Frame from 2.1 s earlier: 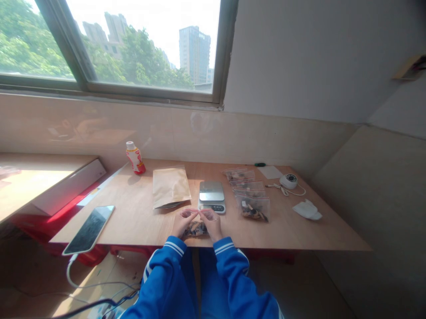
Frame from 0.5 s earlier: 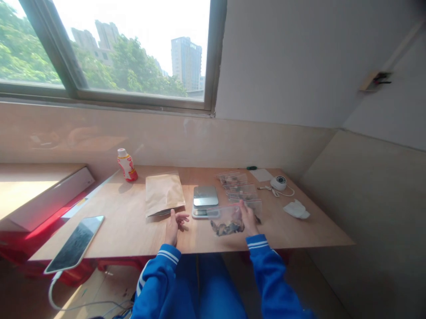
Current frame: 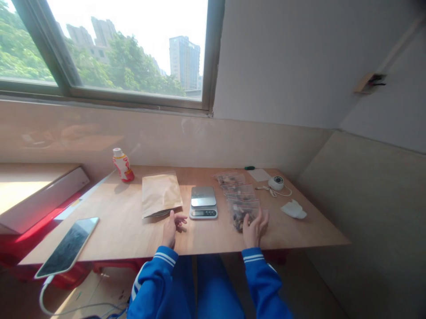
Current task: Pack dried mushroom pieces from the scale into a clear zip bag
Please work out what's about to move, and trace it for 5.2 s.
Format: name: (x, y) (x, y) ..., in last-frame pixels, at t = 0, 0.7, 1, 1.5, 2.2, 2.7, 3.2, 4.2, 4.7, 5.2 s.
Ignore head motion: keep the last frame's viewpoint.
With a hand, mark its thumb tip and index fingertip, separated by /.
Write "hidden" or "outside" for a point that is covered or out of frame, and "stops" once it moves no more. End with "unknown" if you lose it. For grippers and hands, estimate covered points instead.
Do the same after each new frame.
clear zip bag: (244, 215) (240, 203) (241, 206) (241, 206) (241, 206) (241, 206) (241, 206) (242, 209) (215, 204) (170, 219)
brown paper pouch with red label: (161, 195) (161, 195) (161, 195) (161, 195) (157, 192) (165, 194) (168, 188) stops
left hand: (173, 212)/(186, 219) (176, 212)/(186, 219) (176, 212)/(187, 220) (160, 217)/(146, 207) (149, 179)/(131, 169) (161, 198)/(157, 191) (163, 209)/(156, 201) (160, 217)/(154, 209) (162, 209)/(170, 209) (171, 217)/(174, 217)
right hand: (248, 214)/(260, 208) (238, 206)/(247, 199) (238, 210)/(243, 202) (237, 211)/(241, 204) (238, 212)/(241, 204) (238, 211)/(241, 204) (238, 211)/(241, 204) (241, 212)/(241, 206) (216, 210)/(213, 205) (178, 223)/(174, 219)

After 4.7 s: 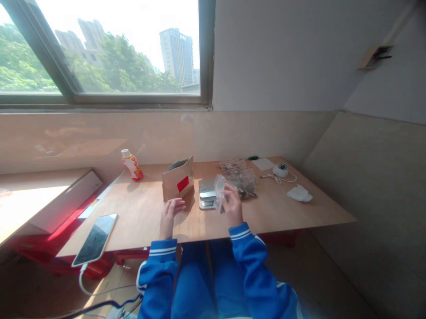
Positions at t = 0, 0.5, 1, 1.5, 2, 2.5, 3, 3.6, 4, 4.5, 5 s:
clear zip bag: (222, 193) (182, 210) (186, 218) (188, 218) (194, 213) (190, 215) (182, 212) (182, 214) (183, 212) (186, 208) (187, 207)
left hand: (174, 201)/(181, 201) (183, 208)/(186, 208) (189, 209)/(188, 214) (192, 209)/(192, 218) (198, 218)/(201, 227) (192, 215)/(188, 203) (190, 211)/(188, 204) (187, 212)/(185, 202) (186, 210)/(186, 205) (186, 210)/(185, 208) (187, 210)/(187, 203)
right hand: (224, 198)/(221, 194) (190, 212)/(186, 209) (192, 210)/(190, 214) (192, 211)/(190, 216) (203, 195)/(202, 199) (196, 194)/(194, 190) (188, 207)/(182, 208) (181, 213)/(176, 207) (182, 205)/(179, 206) (190, 200)/(183, 201) (191, 199)/(184, 199)

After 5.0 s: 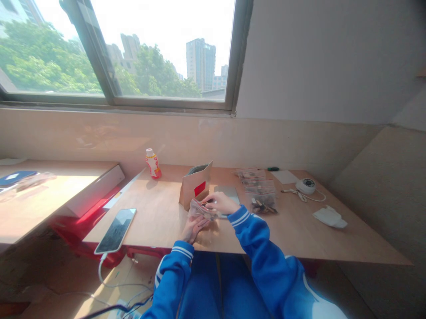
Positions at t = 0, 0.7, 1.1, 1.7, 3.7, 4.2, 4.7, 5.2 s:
dark dried mushroom piece: (209, 201) (202, 162) (196, 172) hidden hidden hidden hidden hidden
dark dried mushroom piece: hidden hidden hidden hidden hidden (206, 178) (197, 174) hidden
left hand: (202, 216)/(202, 208) (199, 211)/(200, 208) (199, 212)/(200, 210) (200, 213)/(200, 210) (199, 212)/(199, 206) (198, 212)/(198, 208) (198, 212)/(198, 207) (193, 210)/(197, 207)
right hand: (208, 205)/(201, 204) (203, 165)/(200, 161) (202, 171)/(197, 173) (207, 180)/(200, 180) unknown

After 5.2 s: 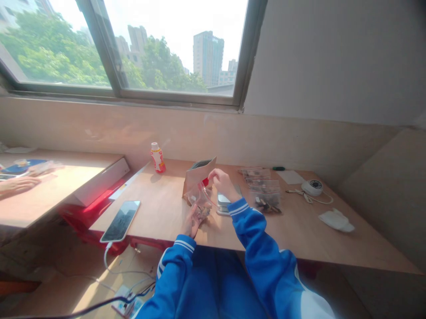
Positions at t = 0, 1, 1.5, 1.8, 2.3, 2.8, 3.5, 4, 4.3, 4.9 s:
small dried mushroom piece: hidden hidden hidden hidden (213, 193) (201, 163) hidden hidden hidden hidden
right hand: (216, 180)/(208, 179) (205, 209)/(204, 206) (204, 209)/(207, 210) unknown

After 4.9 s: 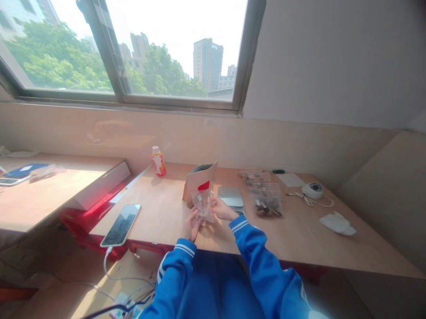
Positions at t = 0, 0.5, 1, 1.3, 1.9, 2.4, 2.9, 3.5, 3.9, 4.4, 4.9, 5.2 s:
pale dried mushroom slice: hidden hidden (211, 203) (212, 178) (202, 162) hidden hidden hidden hidden hidden hidden hidden
right hand: (203, 211)/(203, 205) (204, 206)/(204, 210) (208, 204)/(208, 208) (217, 177)/(215, 179) (206, 164)/(202, 164) (211, 162)/(205, 158) (204, 163)/(203, 157) (210, 209)/(210, 208) (205, 212)/(206, 210) (220, 198)/(221, 199) (207, 169)/(203, 169) (213, 192)/(214, 192)

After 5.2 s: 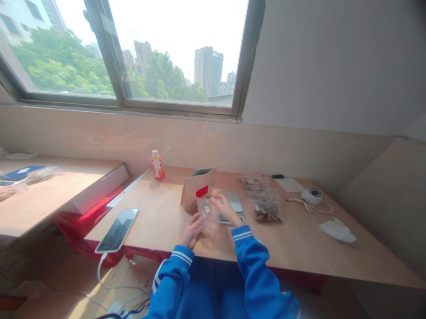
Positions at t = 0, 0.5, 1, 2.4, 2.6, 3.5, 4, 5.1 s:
clear zip bag: (208, 214) (199, 218) (165, 218) stops
clear zip bag of dried mushrooms: (267, 210) (267, 210) (266, 211) (213, 223) (207, 226) (218, 220) (199, 210) (198, 212)
left hand: (202, 218)/(202, 212) (180, 230)/(178, 225) (151, 227)/(148, 224) (218, 228)/(222, 230) (211, 227)/(215, 232) (195, 230)/(203, 228) (190, 212)/(201, 208) (191, 211)/(198, 208)
right hand: (212, 197)/(213, 197) (232, 194)/(228, 196) (270, 205)/(268, 206) (221, 225)/(217, 222) (213, 230)/(208, 231) (227, 209)/(226, 211) (211, 210)/(206, 208) (197, 210)/(198, 208)

